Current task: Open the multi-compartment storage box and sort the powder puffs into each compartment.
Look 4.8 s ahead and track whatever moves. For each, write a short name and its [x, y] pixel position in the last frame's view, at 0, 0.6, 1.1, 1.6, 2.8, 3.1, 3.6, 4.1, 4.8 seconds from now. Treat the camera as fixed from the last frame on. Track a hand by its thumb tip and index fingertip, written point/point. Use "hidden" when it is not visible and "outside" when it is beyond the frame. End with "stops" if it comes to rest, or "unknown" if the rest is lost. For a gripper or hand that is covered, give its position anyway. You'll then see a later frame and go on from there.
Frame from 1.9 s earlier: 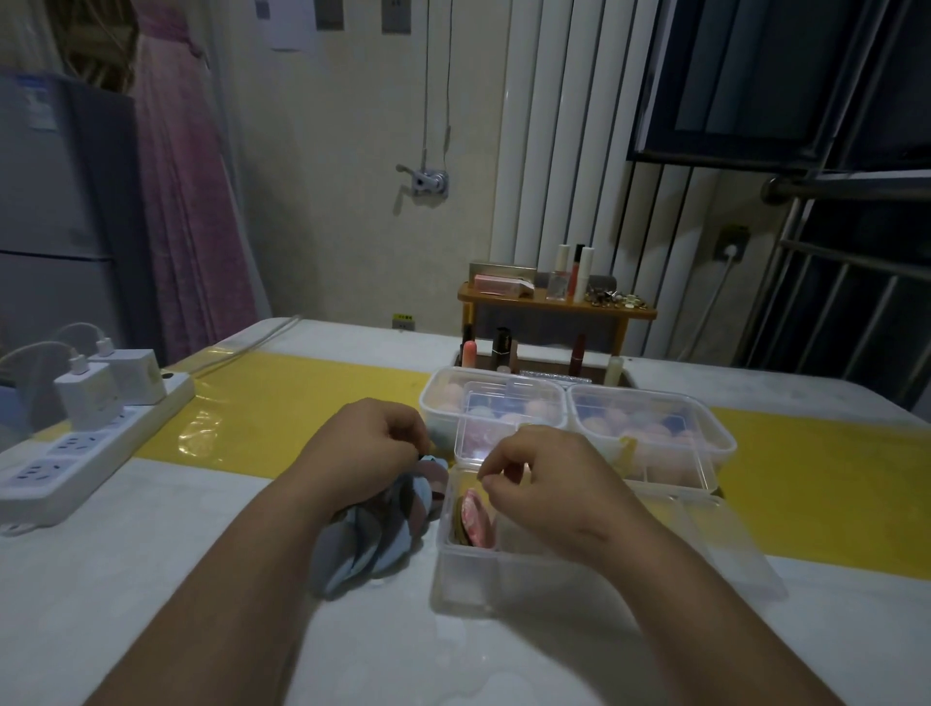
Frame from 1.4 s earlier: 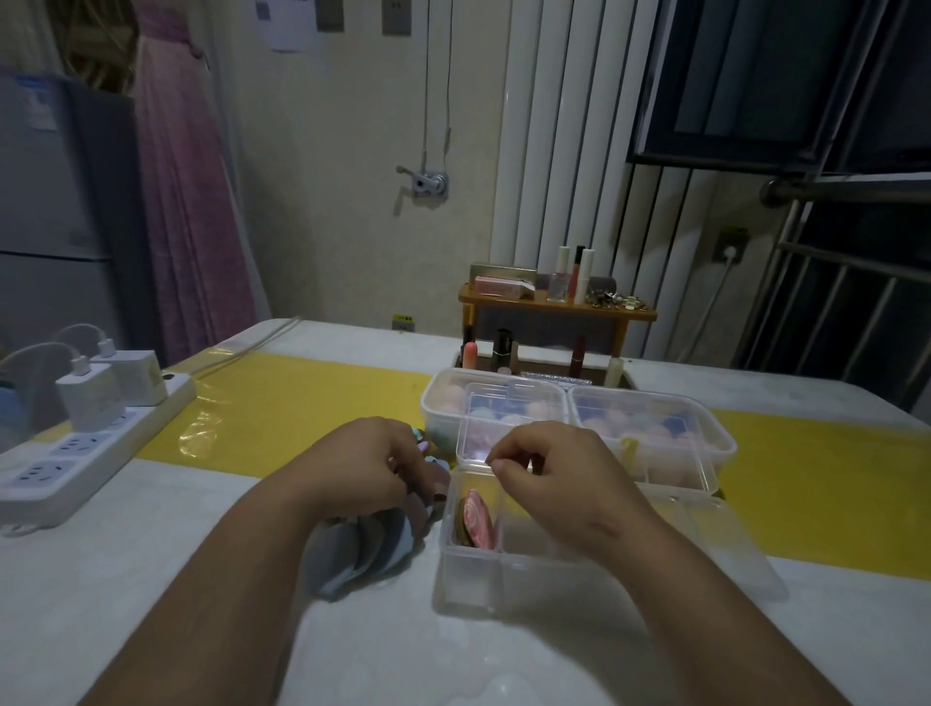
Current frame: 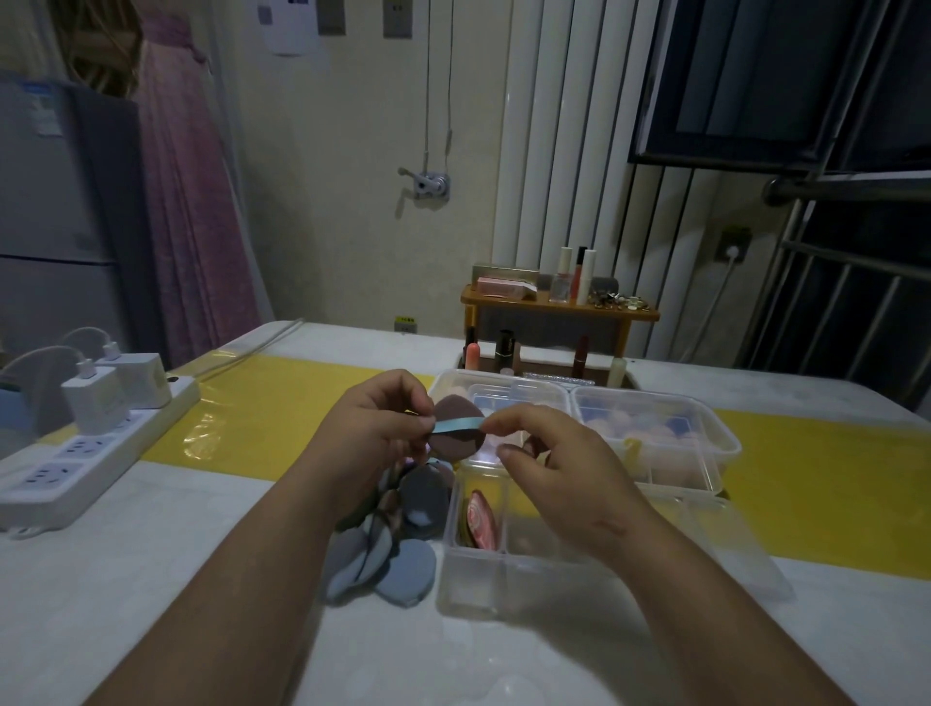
brown powder puff with light blue ribbon: [457, 428] [497, 470] [493, 501] [489, 525] [495, 517] stops
blue-grey round powder puff: [423, 495] [423, 495] [423, 495] [423, 495] [423, 495] [428, 498] [431, 436] [475, 422] [528, 448]
left hand: [435, 426]/[429, 417] [440, 434]/[445, 423] [430, 426]/[436, 415] [420, 420]/[427, 414] [433, 456]/[433, 454] [438, 466]/[434, 464] [424, 410]/[417, 410] [452, 414]/[443, 417] [442, 413]/[443, 415]
right hand: [498, 437]/[476, 419] [509, 443]/[493, 438] [502, 465]/[480, 469] [478, 480]/[468, 483] [500, 447]/[489, 451] [511, 441]/[499, 447] [517, 436]/[509, 444] [513, 436]/[500, 430] [540, 430]/[529, 431]

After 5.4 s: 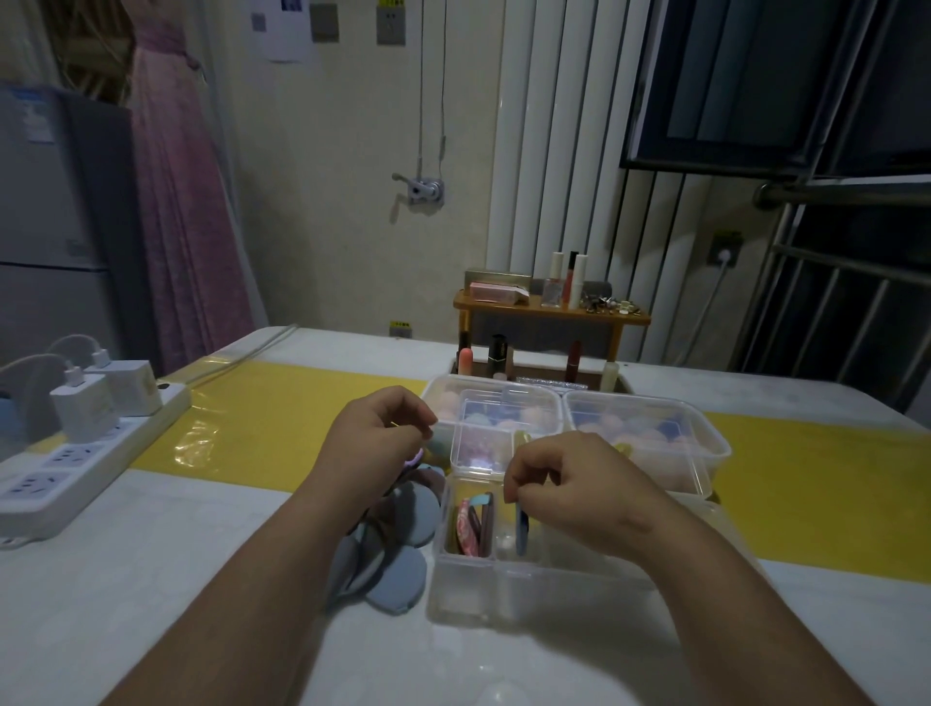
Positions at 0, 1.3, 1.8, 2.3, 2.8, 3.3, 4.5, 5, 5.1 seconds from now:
pale blue-grey powder puff: [415, 514] [415, 514] [424, 491] [407, 449] [457, 432] [506, 460] [515, 532] stops
left hand: [407, 442]/[432, 427] [404, 486]/[415, 480] [407, 467]/[413, 459] [388, 430]/[390, 427] [434, 427]/[429, 425] [433, 429]/[446, 427] [420, 425]/[428, 421] [411, 433]/[427, 425] [413, 443]/[425, 440]
right hand: [517, 487]/[500, 500] [502, 484]/[505, 486] [502, 463]/[505, 468] [504, 457]/[506, 464] [511, 436]/[500, 430] [519, 440]/[508, 439] [517, 497]/[493, 513] [521, 486]/[500, 499] [521, 475]/[500, 489]

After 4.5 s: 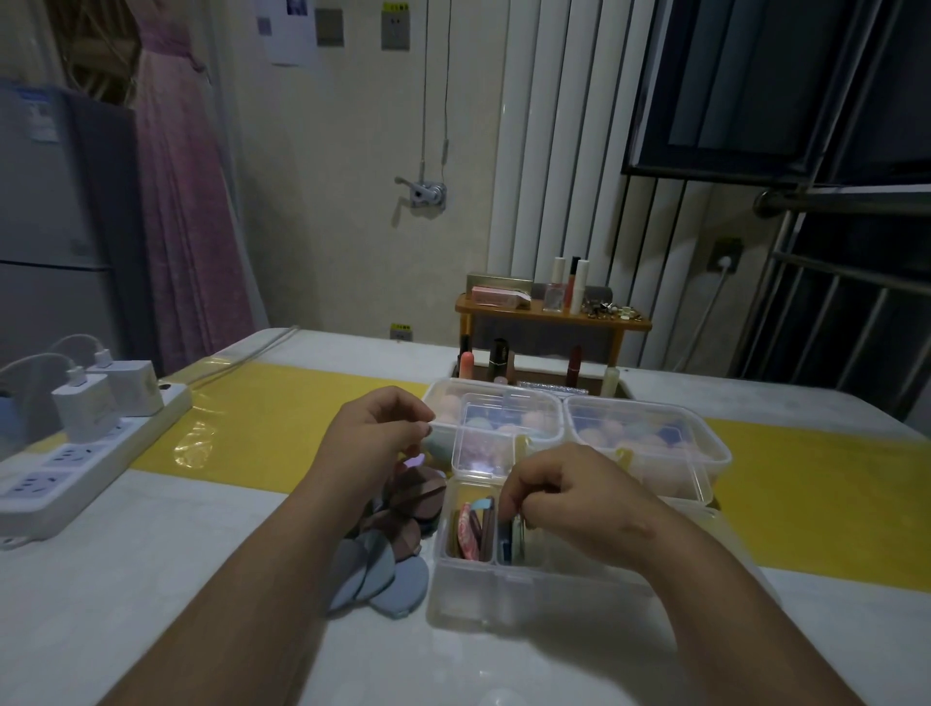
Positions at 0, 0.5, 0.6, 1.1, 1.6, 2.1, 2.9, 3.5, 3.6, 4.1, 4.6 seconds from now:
brown powder puff with pink ribbon: [420, 493] [420, 493] [420, 493] [426, 494] [430, 428] [477, 434] [538, 498] [530, 537] [529, 541] [530, 544] [533, 535]
left hand: [422, 429]/[430, 425] [413, 436]/[429, 429] [415, 446]/[427, 444] [434, 461]/[432, 460] [409, 422]/[408, 424] [446, 435]/[448, 430] [466, 466]/[471, 460] [459, 475]/[472, 465] [458, 478]/[471, 466] [459, 477]/[470, 465] [447, 464]/[463, 461]
right hand: [519, 502]/[495, 518] [523, 491]/[502, 504] [523, 480]/[502, 494] [528, 463]/[505, 470] [520, 455]/[498, 452] [515, 440]/[492, 439] [536, 465]/[520, 474] [514, 494]/[510, 512] [514, 504]/[506, 515] [508, 506]/[509, 509] [515, 458]/[511, 468]

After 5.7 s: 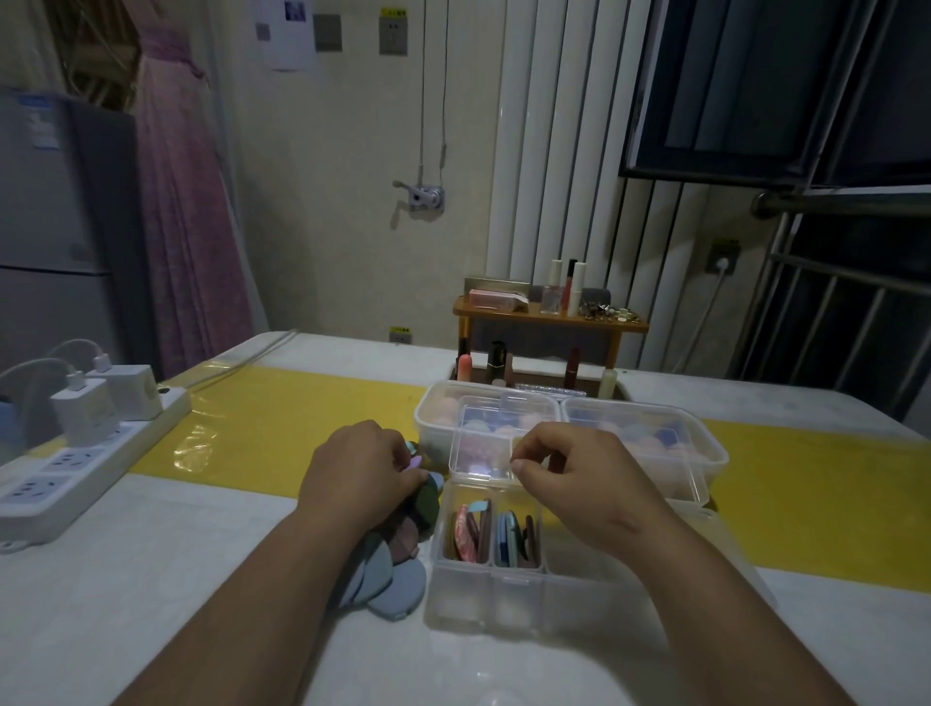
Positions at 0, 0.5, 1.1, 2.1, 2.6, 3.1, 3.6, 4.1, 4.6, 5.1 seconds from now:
purple powder puff: [415, 464] [432, 448] [457, 425] [564, 495] [558, 533] stops
dark olive green round powder puff: [425, 502] [425, 502] [425, 502] [425, 502] [425, 502] [425, 502] [425, 502] [429, 504] [429, 463] [446, 435]
left hand: [429, 455]/[408, 463] [423, 414]/[408, 423] [432, 407]/[442, 412] [464, 472]/[475, 474] [464, 466]/[473, 465] [455, 450]/[466, 451] [397, 451]/[422, 444] [418, 489]/[424, 482] [415, 448]/[413, 441] [425, 431]/[416, 424]
right hand: [512, 453]/[505, 459] [513, 451]/[504, 455] [519, 440]/[507, 434] [567, 465]/[555, 467] [549, 491]/[541, 502] [544, 513]/[544, 511] [554, 486]/[541, 489] [541, 472]/[526, 475] [542, 465]/[524, 470] [538, 455]/[521, 457]

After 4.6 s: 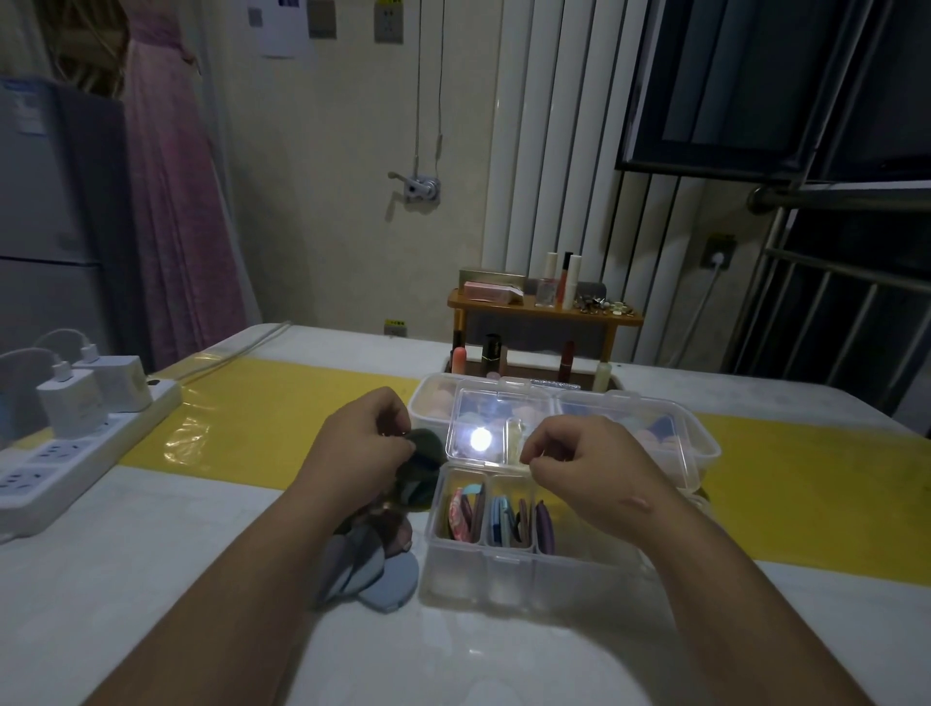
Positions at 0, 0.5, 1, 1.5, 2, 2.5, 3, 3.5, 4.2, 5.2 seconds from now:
dark olive green round powder puff: [420, 454] [439, 426] [476, 433] [564, 470] [562, 524] [556, 534] stops
dark teal teardrop powder puff: [416, 491] [416, 491] [416, 491] [416, 491] [416, 491] [416, 491] [416, 491] [427, 480] [414, 433] [482, 442]
left hand: [408, 440]/[406, 433] [418, 423]/[409, 416] [451, 433]/[443, 425] [445, 423]/[447, 426] [436, 422]/[437, 426] [430, 421]/[432, 425] [420, 454]/[427, 446] [439, 486]/[420, 464] [392, 417]/[400, 411] [452, 434]/[462, 430]
right hand: [535, 457]/[517, 462] [532, 447]/[514, 449] [519, 436]/[486, 419] [559, 432]/[555, 446] [546, 473]/[544, 495] [538, 499]/[537, 497] [534, 478]/[533, 489] [534, 456]/[529, 469] [526, 438]/[519, 444] [510, 440]/[497, 437]

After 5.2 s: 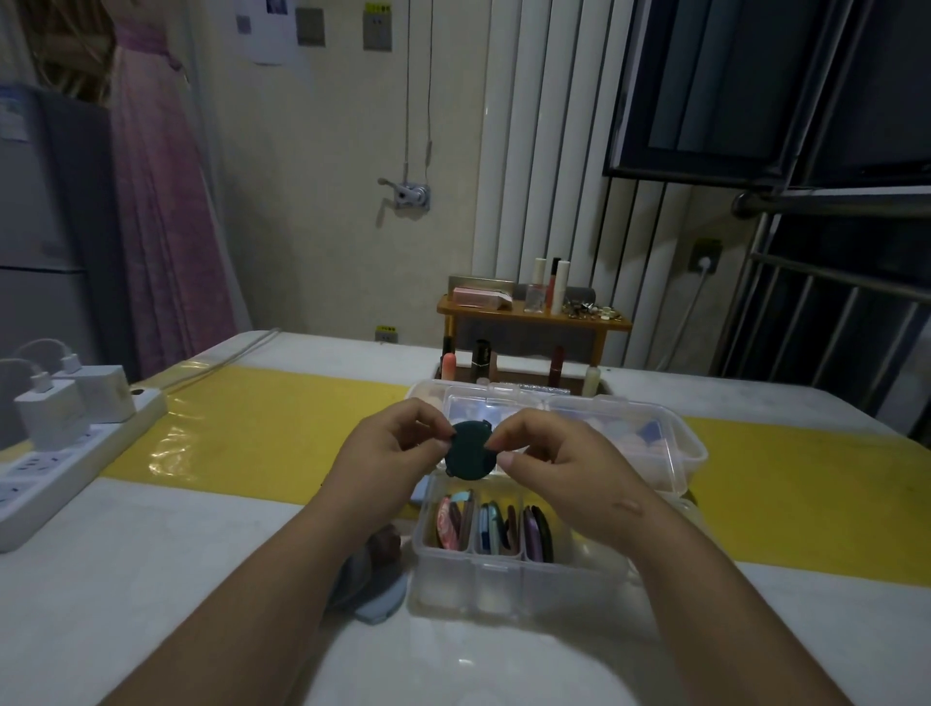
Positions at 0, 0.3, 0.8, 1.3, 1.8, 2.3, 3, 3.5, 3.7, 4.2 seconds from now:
dark teal teardrop powder puff: [470, 450] [512, 446] [562, 491] [557, 535] stops
dusty pink powder puff: hidden hidden hidden hidden hidden hidden hidden hidden [396, 436] [461, 444]
left hand: [441, 441]/[450, 438] [456, 453]/[457, 453] [454, 466]/[459, 456] [445, 469]/[455, 462] [442, 469]/[447, 469] [371, 452]/[393, 438] [388, 476]/[376, 463] [345, 435]/[362, 407] [385, 413]/[392, 409] [441, 432]/[446, 426]
right hand: [498, 447]/[485, 444] [530, 438]/[525, 434] [547, 451]/[553, 465] [544, 497]/[534, 497] [524, 512]/[538, 511] [510, 447]/[518, 471] [499, 455]/[507, 475] [505, 448]/[509, 466] [508, 446]/[508, 457] [490, 451]/[471, 447]

